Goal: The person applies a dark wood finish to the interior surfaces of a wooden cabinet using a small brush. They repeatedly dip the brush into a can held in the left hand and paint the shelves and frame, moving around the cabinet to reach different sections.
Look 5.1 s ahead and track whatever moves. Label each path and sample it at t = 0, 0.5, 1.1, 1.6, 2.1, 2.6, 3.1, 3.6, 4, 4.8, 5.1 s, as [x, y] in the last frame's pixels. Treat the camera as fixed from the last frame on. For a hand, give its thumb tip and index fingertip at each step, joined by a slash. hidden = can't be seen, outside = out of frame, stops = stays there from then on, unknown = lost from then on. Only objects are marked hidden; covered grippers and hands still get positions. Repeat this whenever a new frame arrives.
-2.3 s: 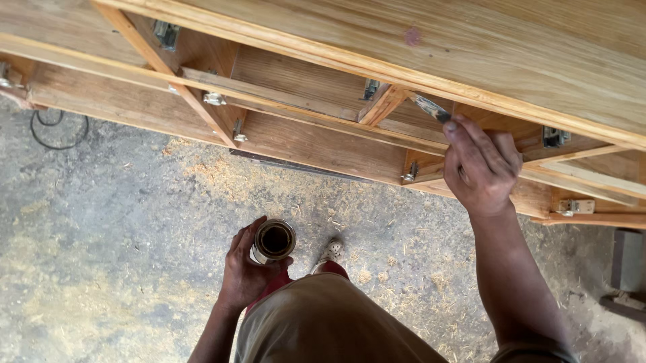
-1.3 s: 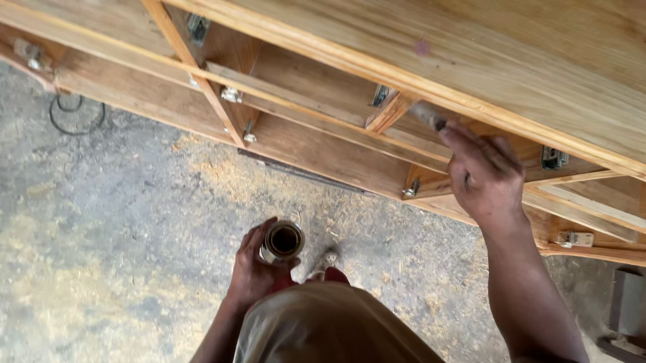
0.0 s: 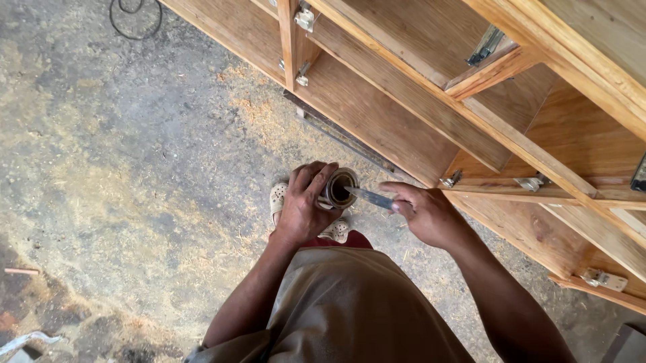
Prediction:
small metal can with yellow label: [338, 189] [340, 196] [341, 194] [353, 200] [354, 208] [342, 201] [331, 208] stops
small knife with dark handle: [381, 201] [374, 200] [385, 206] [393, 211] [374, 208] [449, 168] [516, 110] [514, 105] [514, 103] [509, 110] [509, 101]
left hand: [344, 207]/[335, 166] [331, 212]/[347, 174] [340, 218]/[341, 172] [351, 219]/[353, 176] [354, 224]/[357, 183] [350, 225]/[337, 175] [342, 229]/[328, 186] [342, 225]/[328, 183] [340, 225]/[327, 180] [338, 227]/[323, 182] [336, 229]/[321, 186]
right hand: [388, 200]/[377, 183] [403, 205]/[372, 185] [398, 207]/[386, 187] [424, 223]/[397, 192] [409, 222]/[380, 191] [475, 193]/[471, 173] [537, 142]/[540, 117] [538, 132]/[534, 117] [532, 132]/[532, 114] stops

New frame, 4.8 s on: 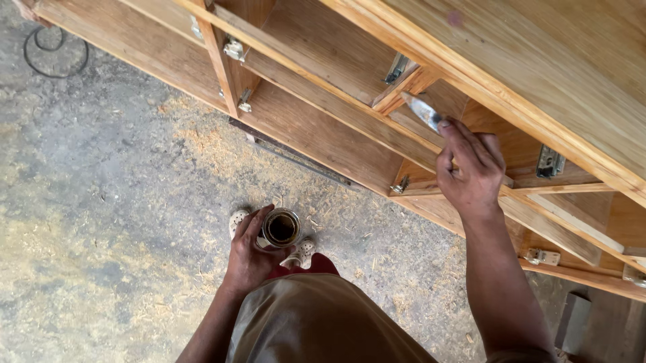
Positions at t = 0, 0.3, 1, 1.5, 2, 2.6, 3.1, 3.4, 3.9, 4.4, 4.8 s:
small metal can with yellow label: [280, 229] [279, 228] [279, 225] [280, 225] [281, 220] [277, 226] [277, 226] [277, 223] [277, 232] [250, 239] [143, 219]
small knife with dark handle: [428, 115] [426, 107] [424, 106] [432, 111] [430, 112] [444, 99] [444, 99] [449, 100] [396, 155] [331, 207] [262, 184]
left hand: [294, 247]/[271, 204] [292, 249]/[270, 208] [293, 245]/[269, 204] [292, 247]/[271, 204] [294, 242]/[272, 200] [291, 245]/[268, 203] [293, 246]/[269, 204] [293, 244]/[270, 204] [292, 250]/[269, 207] [266, 259]/[240, 215] [167, 234]/[142, 189]
right hand: [449, 136]/[443, 120] [448, 132]/[443, 117] [445, 133]/[439, 118] [451, 138]/[446, 120] [452, 141]/[446, 123] [466, 127]/[462, 110] [459, 129]/[457, 114] [465, 130]/[462, 114] [418, 175]/[412, 162] [348, 223]/[343, 209] [264, 193]/[255, 177]

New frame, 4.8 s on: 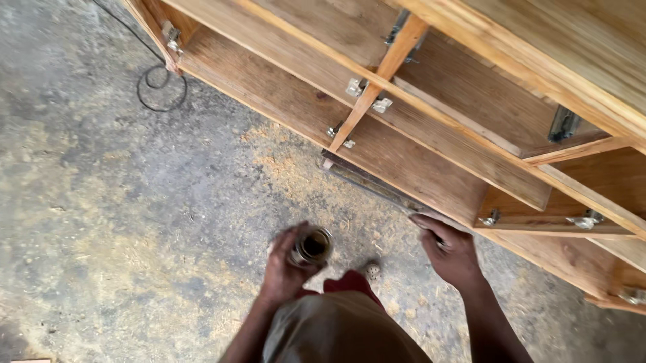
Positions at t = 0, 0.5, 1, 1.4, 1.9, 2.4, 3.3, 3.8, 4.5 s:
small metal can with yellow label: [311, 247] [282, 212] [294, 194] [306, 193] [270, 175] [271, 179] [277, 177] stops
small knife with dark handle: [422, 222] [319, 210] [344, 191] [424, 113] [437, 67] [444, 65] [430, 71] [423, 75] [413, 82]
left hand: [329, 262]/[310, 222] [290, 232]/[275, 188] [308, 213]/[286, 167] [325, 209]/[298, 168] [281, 196]/[266, 154] [283, 201]/[269, 158] [289, 199]/[275, 160] stops
right hand: [422, 229]/[417, 215] [341, 223]/[317, 199] [361, 193]/[341, 176] [449, 124]/[440, 110] [462, 99]/[455, 78] [462, 90]/[455, 78] [450, 95]/[438, 82] [448, 97]/[436, 80] [443, 102]/[431, 86]

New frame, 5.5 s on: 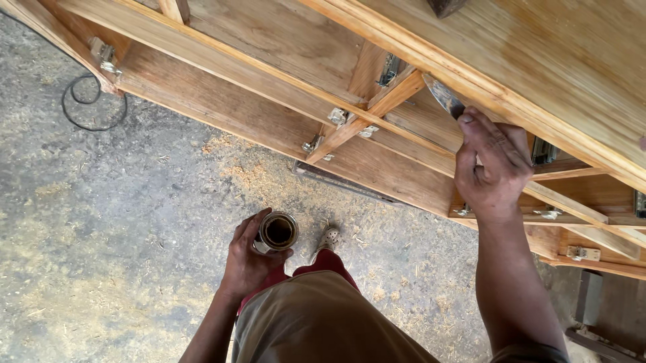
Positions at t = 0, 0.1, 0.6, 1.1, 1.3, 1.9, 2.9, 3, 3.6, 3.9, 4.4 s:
small metal can with yellow label: [277, 233] [278, 232] [277, 233] [271, 233] [262, 242] [253, 240] [366, 266] [387, 278] [409, 294] [411, 284] [427, 279]
small knife with dark handle: [448, 101] [450, 96] [445, 100] [442, 75] [431, 64] [425, 65] [397, 277] [413, 283] [440, 304] [463, 305] [456, 304]
left hand: [292, 252]/[271, 209] [292, 252]/[271, 209] [290, 253]/[268, 212] [283, 253]/[262, 214] [279, 259]/[253, 221] [273, 257]/[245, 217] [374, 279]/[370, 245] [388, 288]/[388, 257] [408, 303]/[414, 275] [411, 301]/[414, 264] [428, 297]/[428, 259]
right hand: [473, 128]/[465, 118] [470, 125]/[462, 114] [475, 129]/[470, 114] [465, 113]/[455, 98] [452, 100]/[442, 85] [447, 102]/[439, 86] [412, 286]/[396, 263] [425, 294]/[409, 272] [448, 318]/[440, 296] [472, 315]/[465, 296] [465, 319]/[461, 309]

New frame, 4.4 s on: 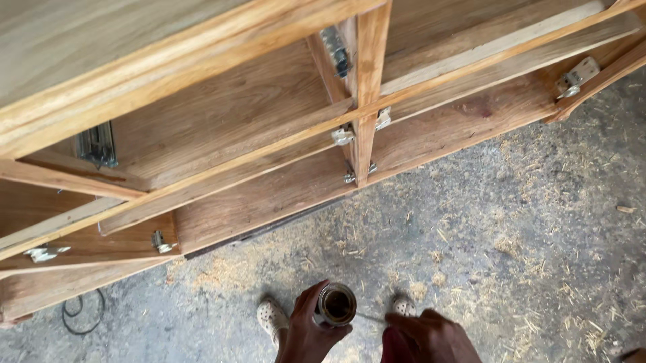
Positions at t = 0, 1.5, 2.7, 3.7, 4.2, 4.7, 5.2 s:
small metal can with yellow label: [334, 306] [374, 276] outside outside outside outside outside
small knife with dark handle: [378, 320] [413, 286] [289, 213] [203, 105] [160, 114] [170, 108] [186, 105]
left hand: [347, 329]/[324, 280] [393, 302]/[364, 253] outside outside outside outside outside
right hand: [399, 334]/[390, 321] [430, 287]/[418, 271] [307, 234]/[301, 217] [219, 150]/[225, 121] [167, 152]/[170, 132] [179, 151]/[182, 130] [191, 158]/[202, 129]

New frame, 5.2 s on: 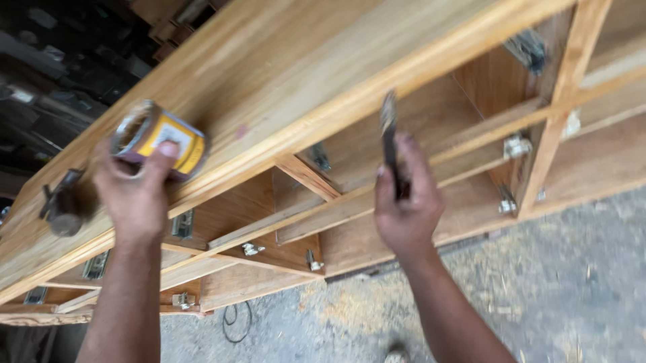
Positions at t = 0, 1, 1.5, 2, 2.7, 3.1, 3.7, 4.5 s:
small knife with dark handle: [389, 129] [429, 118] [441, 118] [378, 129] [370, 153] [357, 142] [399, 121] [384, 132]
right hand: [384, 174]/[403, 146] [418, 163]/[428, 137] [431, 155]/[438, 133] [388, 175]/[391, 156] [367, 180]/[375, 156] [384, 174]/[388, 152] [409, 156]/[422, 135] [405, 165]/[413, 142]

